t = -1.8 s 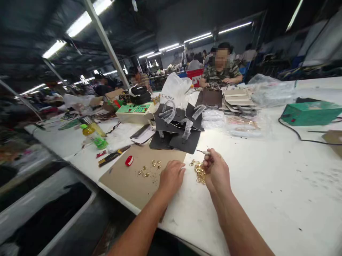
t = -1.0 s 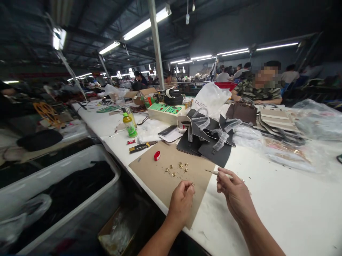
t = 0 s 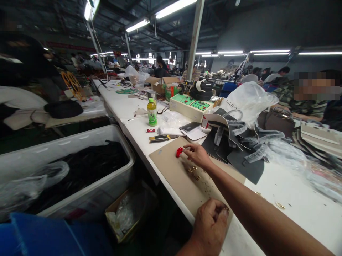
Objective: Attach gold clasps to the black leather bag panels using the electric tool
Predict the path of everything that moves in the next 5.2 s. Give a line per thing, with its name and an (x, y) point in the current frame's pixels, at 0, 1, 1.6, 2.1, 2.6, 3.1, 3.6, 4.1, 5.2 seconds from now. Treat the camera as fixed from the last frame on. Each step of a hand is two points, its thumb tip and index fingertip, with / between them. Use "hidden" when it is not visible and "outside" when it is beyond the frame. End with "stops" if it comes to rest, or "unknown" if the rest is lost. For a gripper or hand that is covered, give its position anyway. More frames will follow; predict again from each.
thin white-handled applicator tool: (185, 149) (261, 206) (262, 209) (260, 209) (296, 200) (321, 200) (296, 197) (262, 203) (266, 208)
small gold clasp: (227, 209) (229, 200) (234, 205) (234, 204) (209, 176) hidden hidden hidden hidden
small gold clasp: hidden hidden hidden hidden hidden hidden (256, 194) (242, 205) (238, 200)
left hand: (224, 212)/(227, 216) (233, 205)/(228, 203) (236, 209)/(233, 206) (233, 207)/(233, 205) (210, 180)/(208, 173) (267, 194)/(269, 191) (259, 198)/(255, 195) (245, 209)/(238, 203) (243, 204)/(234, 201)
right hand: (184, 151)/(182, 149) (268, 205)/(258, 204) (266, 207)/(258, 207) (260, 204)/(256, 211) (307, 199)/(294, 197) (338, 203)/(324, 201) (313, 198)/(295, 196) (268, 201)/(257, 198) (270, 203)/(263, 207)

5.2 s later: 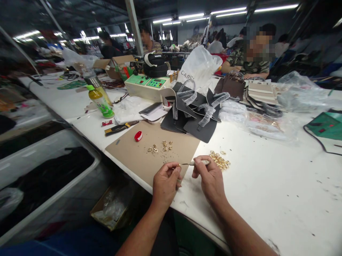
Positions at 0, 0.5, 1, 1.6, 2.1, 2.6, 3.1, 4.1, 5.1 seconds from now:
thin white-handled applicator tool: (195, 164) (195, 164) (195, 161) (242, 144) (239, 143) (226, 146) (207, 155) (136, 133) (138, 135)
small gold clasp: (180, 165) (181, 166) (173, 161) hidden hidden hidden hidden hidden hidden
small gold clasp: hidden hidden hidden hidden (212, 154) (204, 162) (197, 173) hidden hidden
left hand: (181, 166)/(179, 166) (181, 168)/(180, 166) (172, 163)/(174, 162) (203, 160)/(205, 156) (213, 157)/(213, 155) (203, 160)/(202, 162) (197, 176)/(198, 177) (184, 185)/(189, 184) (185, 185)/(190, 179)
right hand: (197, 158)/(195, 163) (196, 160)/(195, 163) (196, 155)/(196, 165) (252, 141)/(245, 143) (248, 140)/(241, 142) (232, 143)/(226, 145) (211, 151)/(208, 154) (131, 134)/(133, 135) (135, 136)/(136, 137)

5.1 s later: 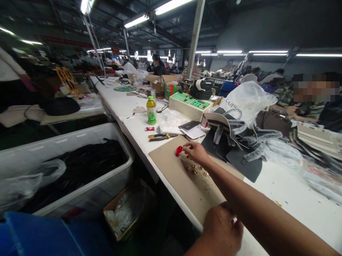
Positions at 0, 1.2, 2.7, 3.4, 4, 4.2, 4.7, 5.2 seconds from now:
thin white-handled applicator tool: (186, 148) (259, 188) (287, 204) (297, 206) (275, 207) (270, 208) (270, 208) (276, 210)
small gold clasp: hidden (235, 202) (228, 194) hidden hidden hidden hidden hidden
small gold clasp: hidden (246, 211) (246, 211) (248, 211) (238, 204) (237, 201) (237, 201) (246, 207)
left hand: (240, 225)/(247, 220) (240, 205)/(235, 202) (226, 195)/(230, 194) (258, 216)/(261, 218) (252, 203)/(244, 211) (249, 201)/(242, 208) (250, 202)/(244, 211) (260, 213)/(259, 217)
right hand: (183, 148)/(183, 149) (261, 185)/(256, 184) (295, 199)/(288, 205) (305, 202)/(295, 204) (279, 201)/(270, 205) (274, 203)/(267, 207) (271, 203)/(265, 208) (279, 199)/(272, 212)

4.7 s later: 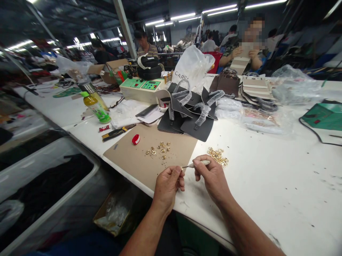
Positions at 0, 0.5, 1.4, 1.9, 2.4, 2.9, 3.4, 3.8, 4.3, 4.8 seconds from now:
thin white-handled applicator tool: (196, 164) (199, 164) (243, 143) (223, 150) (188, 151) (158, 151) (129, 138) (131, 137) (133, 139) (157, 143)
small gold clasp: hidden hidden hidden (202, 162) (183, 173) (148, 167) (154, 174) (153, 173) (153, 174) (152, 168)
left hand: (181, 166)/(182, 175) (187, 172)/(188, 175) (214, 158)/(214, 156) (204, 162)/(204, 166) (183, 175)/(185, 175) (145, 171)/(153, 171) (152, 178)/(154, 177) (152, 178)/(154, 177) (151, 178)/(153, 177) (151, 172)/(154, 172)
right hand: (194, 160)/(195, 165) (198, 155)/(199, 166) (253, 139)/(244, 143) (229, 146)/(223, 148) unknown

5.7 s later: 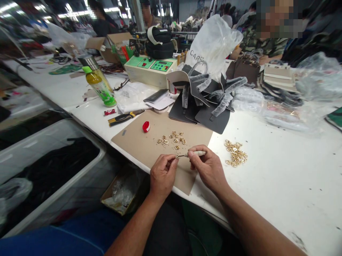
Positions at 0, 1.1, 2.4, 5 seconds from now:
thin white-handled applicator tool: (192, 154) (265, 141) (227, 154) (278, 137)
small gold clasp: (177, 157) (186, 139) hidden hidden
small gold clasp: hidden hidden (209, 162) (180, 138)
left hand: (176, 160)/(177, 158) (188, 146)/(186, 137) (210, 165)/(208, 160) (184, 140)/(181, 136)
right hand: (189, 153)/(189, 155) (268, 135)/(261, 139) (229, 149)/(223, 153) (292, 130)/(273, 137)

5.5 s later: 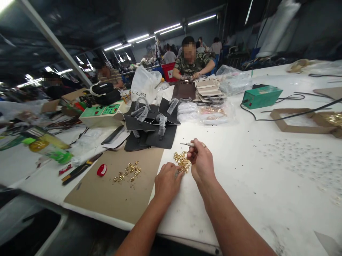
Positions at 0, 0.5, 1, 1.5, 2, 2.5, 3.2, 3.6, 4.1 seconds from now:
thin white-handled applicator tool: (191, 144) (177, 155) (147, 172) (96, 177) (91, 174) (92, 175) (111, 192) stops
small gold clasp: hidden hidden (127, 199) (97, 207) (89, 212) (97, 207) (102, 203) (105, 202) (106, 201)
left hand: (182, 173)/(182, 170) (155, 184)/(157, 189) (121, 199)/(130, 198) (90, 209)/(104, 209) (79, 214)/(96, 212) (89, 210)/(101, 208) (97, 206)/(104, 204) (101, 204)/(106, 203) (101, 205)/(107, 203)
right hand: (195, 138)/(193, 144) (178, 149)/(178, 153) (144, 169)/(149, 171) (86, 177)/(100, 177) (84, 177)/(91, 176) (85, 176)/(93, 176) (106, 191)/(113, 192) stops

